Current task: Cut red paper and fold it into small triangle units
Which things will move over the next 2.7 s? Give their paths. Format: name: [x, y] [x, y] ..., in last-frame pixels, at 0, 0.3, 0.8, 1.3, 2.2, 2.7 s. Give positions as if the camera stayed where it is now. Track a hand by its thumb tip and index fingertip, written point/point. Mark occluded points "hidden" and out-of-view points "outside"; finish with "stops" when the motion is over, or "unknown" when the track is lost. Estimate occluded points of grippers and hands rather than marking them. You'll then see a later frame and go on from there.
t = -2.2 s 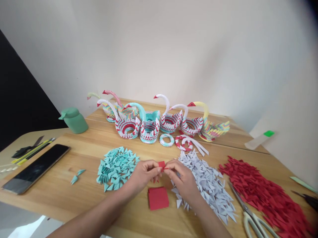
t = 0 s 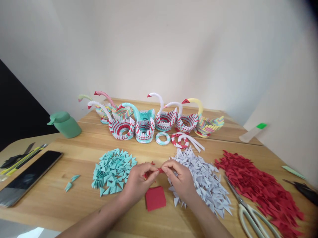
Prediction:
small red paper piece: [160, 171] [159, 170] [160, 169] [160, 165] [158, 164] [155, 163]
left hand: [158, 171]/[158, 176] [158, 172]/[159, 176] [160, 171]/[160, 174] [158, 169]/[158, 166] [155, 167]/[158, 163] [157, 164]/[157, 172]
right hand: [164, 167]/[163, 172] [162, 169]/[162, 172] [165, 166]/[162, 170] [166, 167]/[160, 160] [166, 169]/[160, 168] [167, 169]/[157, 171]

